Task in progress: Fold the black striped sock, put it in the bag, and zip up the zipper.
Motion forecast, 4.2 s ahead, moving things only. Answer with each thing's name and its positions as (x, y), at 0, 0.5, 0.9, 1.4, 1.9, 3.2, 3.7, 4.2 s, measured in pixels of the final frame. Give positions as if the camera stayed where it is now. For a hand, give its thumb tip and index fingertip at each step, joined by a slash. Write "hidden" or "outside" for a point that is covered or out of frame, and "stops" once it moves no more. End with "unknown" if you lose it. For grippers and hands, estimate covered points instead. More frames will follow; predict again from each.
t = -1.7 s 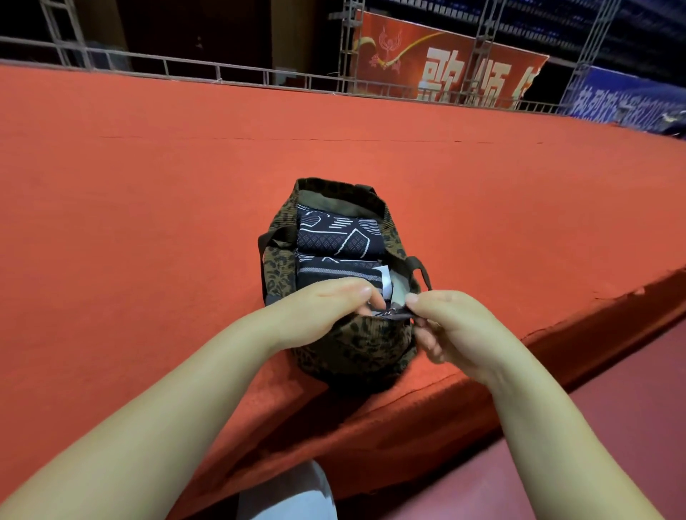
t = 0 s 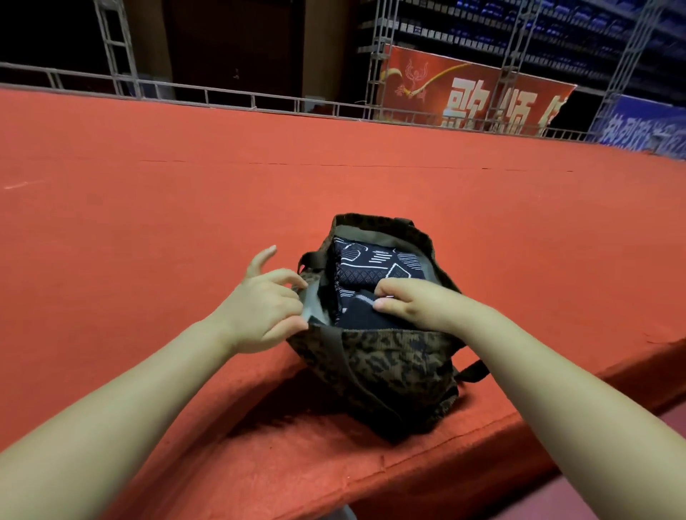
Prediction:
leopard-print zippered bag: (377, 327) (388, 326) (393, 327) (398, 334) (392, 332) (394, 319) (387, 320) (395, 328)
left hand: (311, 302)/(284, 319) (339, 263)/(325, 288) (459, 309)/(469, 347) (459, 334)/(464, 327) (399, 286)/(399, 286) (366, 228)/(363, 229) (336, 195)/(335, 196) (291, 247)/(293, 244)
right hand: (372, 302)/(383, 309) (444, 261)/(464, 293) (485, 306)/(491, 348) (459, 376)/(473, 402) (443, 372)/(472, 417) (404, 303)/(419, 312) (378, 277)/(400, 278) (341, 231)/(368, 251)

